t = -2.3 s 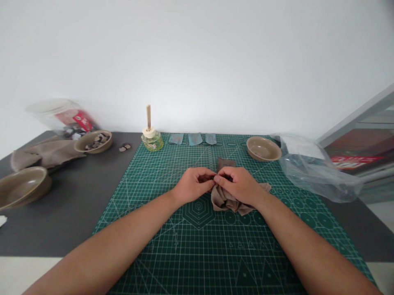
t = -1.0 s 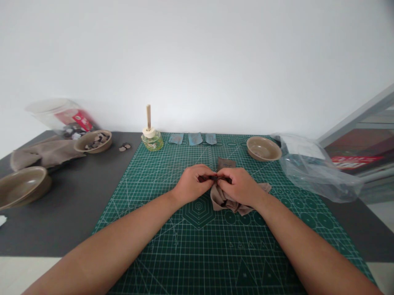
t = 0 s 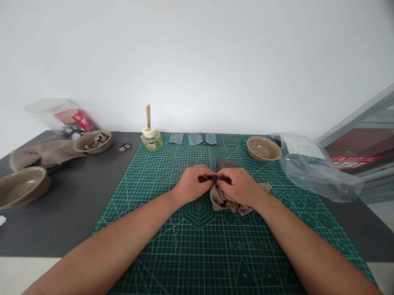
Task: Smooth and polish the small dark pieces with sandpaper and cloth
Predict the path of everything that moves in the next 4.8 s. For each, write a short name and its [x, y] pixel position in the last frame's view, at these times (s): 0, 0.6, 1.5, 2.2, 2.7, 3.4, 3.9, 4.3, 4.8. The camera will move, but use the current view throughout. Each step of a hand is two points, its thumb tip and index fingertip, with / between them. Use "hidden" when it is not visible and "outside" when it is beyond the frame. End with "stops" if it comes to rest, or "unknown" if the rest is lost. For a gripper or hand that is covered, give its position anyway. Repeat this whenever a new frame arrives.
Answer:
small dark piece: [214, 178] [213, 175] [211, 184] [214, 184] [217, 184] [217, 181] [214, 186] [217, 181] [216, 181]
left hand: [212, 180]/[217, 179] [214, 179]/[218, 176] [212, 185]/[219, 186] [215, 186]/[221, 186] [220, 190]/[222, 185] [221, 187]/[222, 184] [219, 189]/[224, 189] [220, 188]/[222, 182] [218, 188]/[221, 182]
right hand: [219, 180]/[215, 183] [219, 178]/[216, 181] [214, 184]/[217, 183] [217, 186]/[219, 183] [219, 187]/[222, 184] [217, 184]/[223, 181] [214, 189]/[223, 184] [219, 188]/[224, 182] [222, 186]/[225, 182]

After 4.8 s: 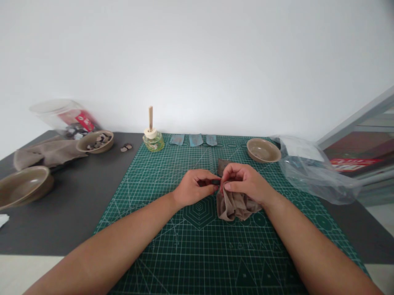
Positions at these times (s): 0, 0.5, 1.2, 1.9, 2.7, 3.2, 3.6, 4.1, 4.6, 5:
brown polishing cloth: [235, 206] [235, 207] [233, 209] [235, 208] [234, 213] [235, 210] [235, 212] [235, 212] [232, 213] [236, 214]
left hand: [218, 189]/[222, 183] [215, 191]/[215, 184] [215, 192]/[216, 193] [219, 192]/[216, 185] [212, 196]/[217, 197] [221, 196]/[217, 193] [224, 196]/[218, 188] [225, 197]/[218, 192] [219, 196]/[218, 194] [223, 195]/[217, 188]
right hand: [222, 187]/[225, 183] [219, 189]/[221, 183] [213, 192]/[214, 193] [217, 189]/[219, 188] [211, 196]/[218, 194] [214, 193]/[217, 193] [221, 191]/[221, 195] [217, 193]/[218, 194] [211, 193]/[219, 193] [221, 193]/[218, 194]

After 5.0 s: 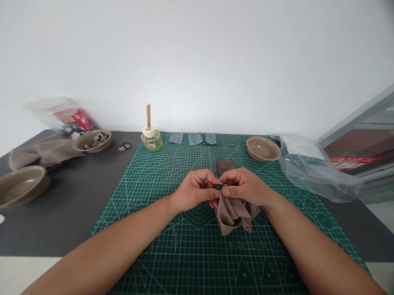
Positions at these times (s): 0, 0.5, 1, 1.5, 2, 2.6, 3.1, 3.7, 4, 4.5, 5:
small dark piece: [219, 187] [218, 184] [215, 185] [212, 186] [215, 181] [215, 178] [213, 179] [214, 183] [214, 183] [215, 183] [213, 187]
left hand: [223, 194]/[217, 187] [221, 192]/[217, 184] [219, 194]/[218, 197] [219, 190]/[223, 190] [222, 188]/[220, 182] [219, 184]/[218, 178] [216, 184]/[215, 178] [212, 186]/[217, 183] [215, 186]/[218, 184] [215, 187]/[218, 184] [214, 189]/[220, 188]
right hand: [220, 192]/[217, 193] [221, 189]/[222, 190] [211, 195]/[222, 196] [211, 188]/[220, 191] [217, 183]/[217, 187] [216, 183]/[219, 186] [218, 186]/[218, 186] [216, 186]/[221, 186] [216, 187]/[222, 186] [217, 186]/[222, 186] [213, 191]/[217, 189]

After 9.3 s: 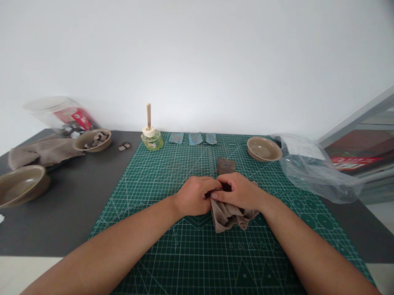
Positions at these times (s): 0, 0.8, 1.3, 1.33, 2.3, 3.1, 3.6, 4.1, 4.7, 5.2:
left hand: [215, 197]/[221, 195] [218, 188]/[221, 184] [220, 188]/[220, 185] [220, 188]/[220, 185] [215, 171]/[215, 183] [216, 171]/[212, 185] [216, 172]/[214, 186] [217, 173]/[215, 186] [211, 172]/[211, 182] [213, 173]/[214, 178]
right hand: [210, 195]/[218, 195] [214, 198]/[215, 189] [214, 199]/[213, 189] [213, 199]/[213, 190] [212, 184]/[215, 189] [212, 183]/[217, 191] [211, 184]/[215, 191] [211, 185]/[212, 189] [212, 181]/[217, 190] [212, 183]/[214, 188]

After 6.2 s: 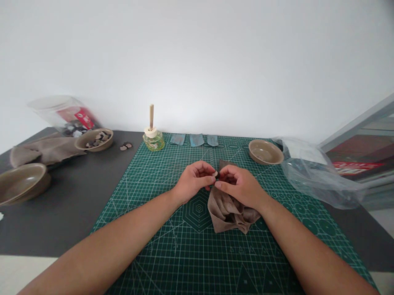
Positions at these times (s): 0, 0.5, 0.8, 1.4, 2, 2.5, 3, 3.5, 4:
small dark piece: [217, 175] [216, 175] [217, 174] [218, 173] [219, 173] [286, 141] [289, 142] [254, 151] hidden
right hand: [215, 183]/[218, 180] [218, 178]/[215, 180] [220, 177]/[217, 175] [221, 178]/[216, 173] [220, 175]/[221, 176] [282, 142]/[290, 143] [287, 142]/[294, 143] [288, 143]/[295, 143] [232, 165]/[235, 160]

